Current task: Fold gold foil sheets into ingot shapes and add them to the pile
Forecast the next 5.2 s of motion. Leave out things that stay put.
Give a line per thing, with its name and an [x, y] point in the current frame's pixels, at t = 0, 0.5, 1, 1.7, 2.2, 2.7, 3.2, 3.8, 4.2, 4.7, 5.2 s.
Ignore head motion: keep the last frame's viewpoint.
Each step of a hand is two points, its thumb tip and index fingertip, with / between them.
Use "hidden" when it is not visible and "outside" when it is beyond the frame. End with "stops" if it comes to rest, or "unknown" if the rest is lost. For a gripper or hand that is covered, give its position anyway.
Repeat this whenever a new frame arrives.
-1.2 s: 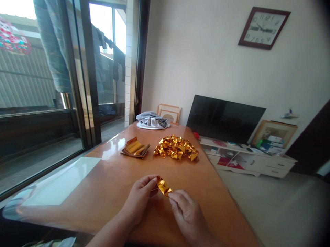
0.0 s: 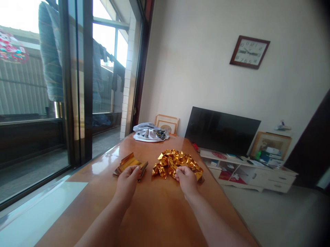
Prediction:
gold foil sheet with white back: [129, 163] [129, 163] [131, 165] [131, 164] [130, 164] [130, 165] [129, 164] [136, 160] [141, 157] [166, 187] [166, 202]
left hand: [142, 166]/[141, 170] [133, 166]/[133, 168] [135, 171]/[135, 174] [134, 175]/[137, 175] [133, 176]/[133, 172] [140, 174]/[139, 180] [139, 172]/[135, 176] unknown
right hand: [177, 168]/[177, 170] [173, 176]/[173, 178] [173, 207]/[182, 219] [174, 214]/[180, 223] [173, 213]/[178, 221] [173, 214]/[178, 221] [173, 214]/[178, 221] [173, 214]/[178, 221] [175, 211]/[178, 218] [186, 187]/[182, 189] [181, 197]/[182, 194]

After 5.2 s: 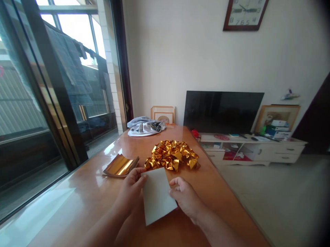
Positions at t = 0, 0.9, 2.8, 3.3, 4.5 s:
gold foil sheet with white back: [157, 196] [164, 193] [159, 189] stops
left hand: [148, 174]/[147, 172] [159, 215]/[162, 210] [153, 207]/[153, 212] [154, 206]/[154, 211] [155, 181]/[153, 181]
right hand: [168, 191]/[170, 186] [174, 193]/[174, 185] [174, 208]/[172, 210] [173, 203]/[178, 207] [172, 202]/[176, 205]

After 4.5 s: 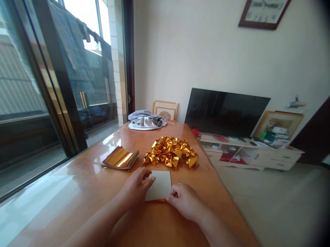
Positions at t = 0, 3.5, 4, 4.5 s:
gold foil sheet with white back: [159, 185] [163, 179] stops
pile of gold foil ingots: [171, 152] [176, 151] stops
left hand: [154, 177]/[152, 176] [160, 127]/[167, 134] unknown
right hand: [169, 198]/[173, 201] [165, 199]/[168, 198] [170, 194]/[170, 196] [170, 194]/[170, 195]

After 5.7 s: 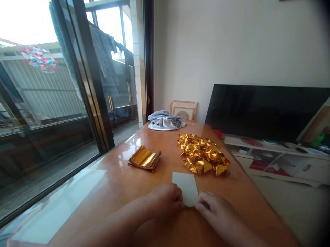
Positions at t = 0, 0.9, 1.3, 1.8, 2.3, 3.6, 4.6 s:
left hand: [181, 208]/[180, 209] [176, 201]/[176, 206] [181, 204]/[177, 206] [179, 199]/[172, 203] [179, 201]/[172, 202] [179, 202]/[171, 202] [179, 208]/[186, 216]

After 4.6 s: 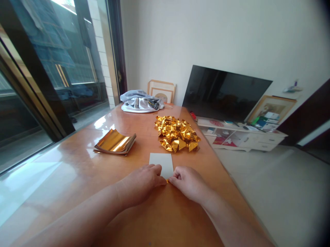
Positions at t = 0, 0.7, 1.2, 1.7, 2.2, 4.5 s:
left hand: [154, 186]/[160, 191] [161, 188]/[160, 195] [158, 190]/[160, 194] [152, 185]/[155, 192] [134, 182]/[141, 192] [159, 173]/[157, 176]
right hand: [172, 179]/[176, 183] [180, 175]/[183, 178] [177, 196]/[175, 190] [179, 198]/[177, 191] [180, 201]/[175, 189] [164, 175]/[165, 174]

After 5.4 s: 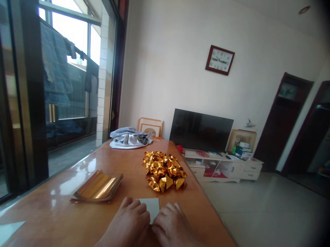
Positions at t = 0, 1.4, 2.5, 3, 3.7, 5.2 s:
left hand: [146, 224]/[144, 231] [150, 215]/[146, 223] [148, 234]/[148, 239] [139, 235]/[140, 241] [139, 233]/[140, 237] [145, 239]/[154, 241]
right hand: [154, 228]/[156, 230] [152, 227]/[155, 229] [159, 235]/[159, 239] [161, 241]/[161, 236] [164, 227]/[165, 233] [164, 230]/[166, 232]

